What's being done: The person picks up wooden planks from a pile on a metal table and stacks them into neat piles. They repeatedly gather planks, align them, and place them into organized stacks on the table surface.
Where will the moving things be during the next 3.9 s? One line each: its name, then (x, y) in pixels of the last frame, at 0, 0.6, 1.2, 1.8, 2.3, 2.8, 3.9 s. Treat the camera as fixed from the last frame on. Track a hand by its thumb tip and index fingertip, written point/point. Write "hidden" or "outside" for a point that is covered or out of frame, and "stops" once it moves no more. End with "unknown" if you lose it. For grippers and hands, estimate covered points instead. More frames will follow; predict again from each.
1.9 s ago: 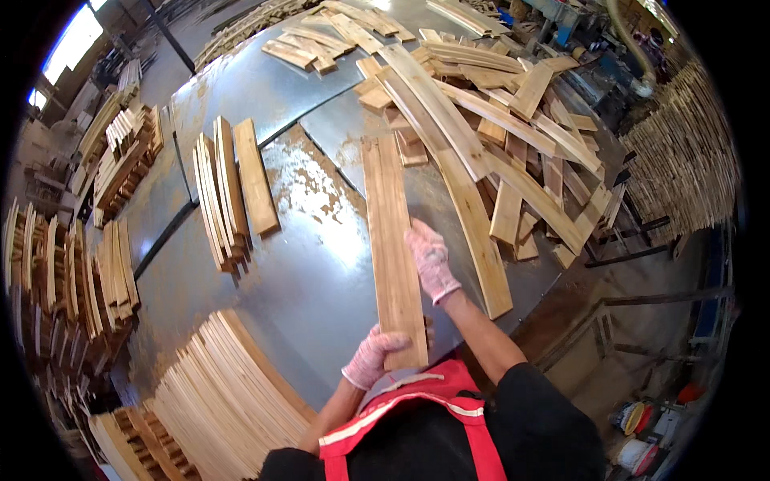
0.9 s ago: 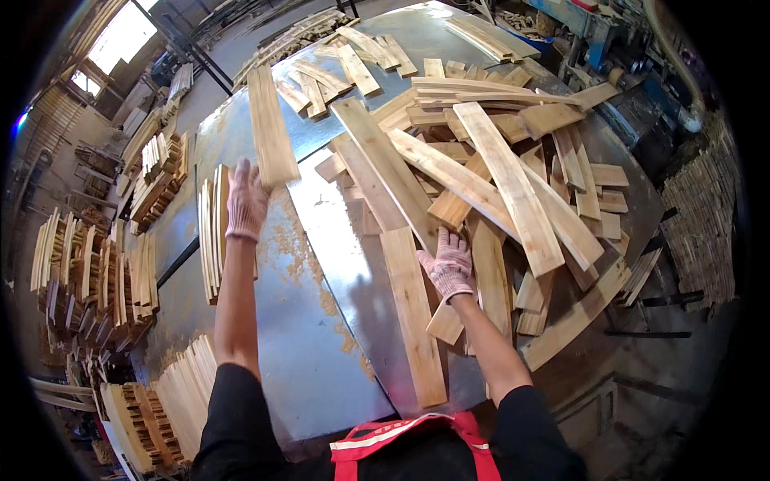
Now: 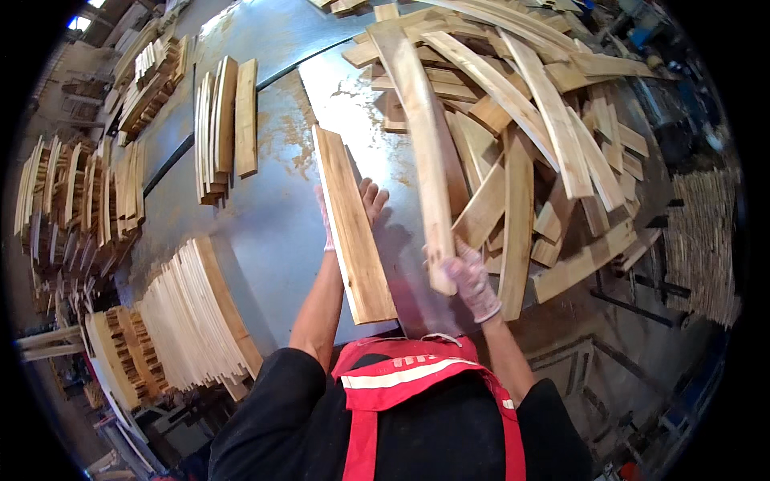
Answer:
long knotty wooden plank: (355, 226) (335, 217) hidden hidden hidden hidden hidden
long pale wooden plank: (423, 150) (359, 236) hidden hidden hidden hidden hidden
pinkish wooden plank: (449, 154) (421, 95) (418, 215) hidden hidden hidden hidden
wide wooden plank: hidden hidden (546, 91) (488, 179) (387, 215) (432, 136) hidden
pale wooden plank: hidden hidden hidden (528, 188) (447, 180) (446, 214) hidden
bundle of wooden planks: hidden hidden (381, 210) (323, 248) stops
left hand: (321, 188)/(363, 183) (343, 238)/(377, 229) (390, 221)/(357, 208) (331, 257)/(298, 236) (383, 215)/(392, 209) (441, 209)/(444, 207) (441, 153)/(423, 128)
right hand: (442, 261)/(435, 233) (432, 183)/(453, 143) (456, 115)/(470, 97) (519, 197)/(526, 179) (423, 251)/(452, 215) (423, 243)/(455, 207) (579, 253)/(605, 261)

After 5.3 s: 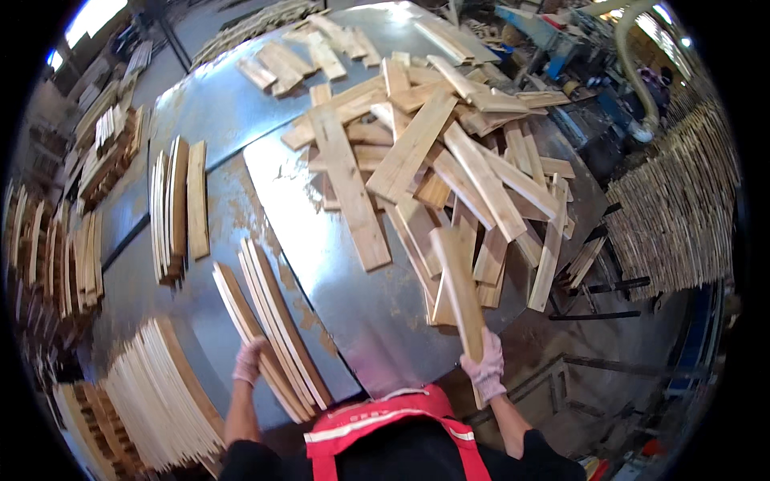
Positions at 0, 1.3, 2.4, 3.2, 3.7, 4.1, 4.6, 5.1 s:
light wooden plank: hidden (419, 123) (368, 274) hidden hidden hidden hidden hidden
golden wooden plank: (197, 198) (197, 198) (197, 198) (197, 198) (188, 185) (181, 201) stops
curved wooden plank: hidden hidden hidden (414, 153) (448, 154) (370, 224) hidden hidden
bundle of wooden planks: (274, 331) (284, 309) (290, 319) (279, 316) stops
left hand: (262, 336)/(259, 328) (335, 227)/(315, 218) (276, 347)/(255, 339) (240, 315)/(235, 307) (200, 236)/(188, 233) (187, 265)/(173, 258) (240, 322)/(238, 320) (256, 305)/(234, 299)
right hand: (463, 359)/(486, 330) (420, 153)/(434, 135) (384, 349)/(398, 311) (321, 334)/(331, 321) (452, 207)/(464, 174) (400, 319)/(407, 278) (406, 216)/(419, 184) (497, 181)/(484, 153)

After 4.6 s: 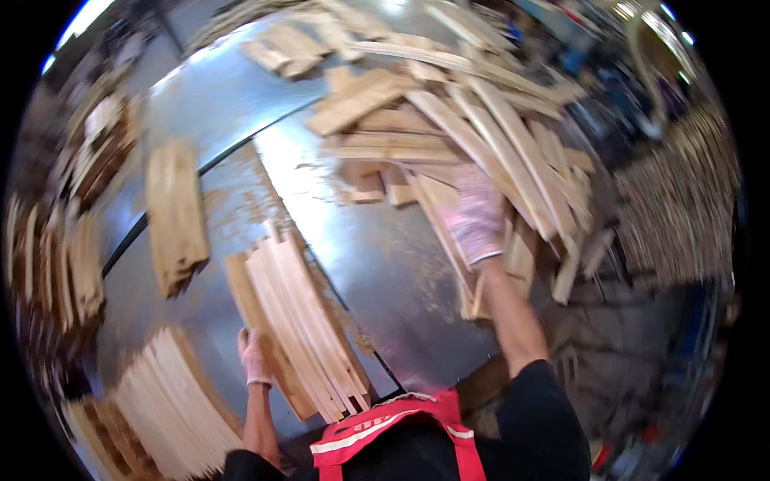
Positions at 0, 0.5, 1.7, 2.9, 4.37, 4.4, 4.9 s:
bundle of wooden planks: (301, 325) (300, 321) (301, 331) (301, 325) (342, 423) (336, 426) (232, 383)
left hand: (258, 330)/(255, 327) (276, 312)/(251, 306) (302, 333)/(307, 330) (273, 351)/(265, 345) (260, 416)/(257, 388) (264, 421)/(258, 391) (205, 402)/(198, 387)
right hand: (443, 214)/(458, 180) (538, 181)/(527, 151) (369, 356)/(362, 330) (332, 300)/(341, 283) (383, 403)/(364, 385) (378, 405)/(359, 389) (284, 377)/(270, 357)

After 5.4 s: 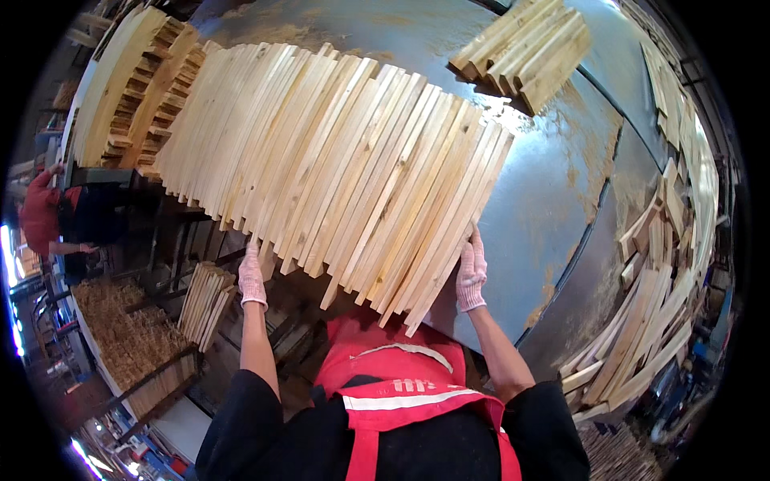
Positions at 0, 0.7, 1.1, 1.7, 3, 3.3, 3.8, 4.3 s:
bundle of wooden planks: (415, 204) (440, 202) (431, 206) (429, 210) (439, 196) (426, 194) (422, 189) (411, 189)
left hand: (249, 248)/(254, 250) (292, 263)/(297, 262) (263, 237)/(280, 233) (282, 259)/(285, 256) (315, 181)/(301, 173) (288, 209)/(280, 208) (260, 229)/(271, 225) (268, 178)/(281, 167)
right hand: (465, 244)/(475, 224) (494, 238)/(503, 216) (513, 233)/(512, 218) (473, 302)/(509, 283) (547, 121)/(550, 130) (561, 172)/(569, 168) (507, 239)/(507, 236) (498, 230)/(504, 208)

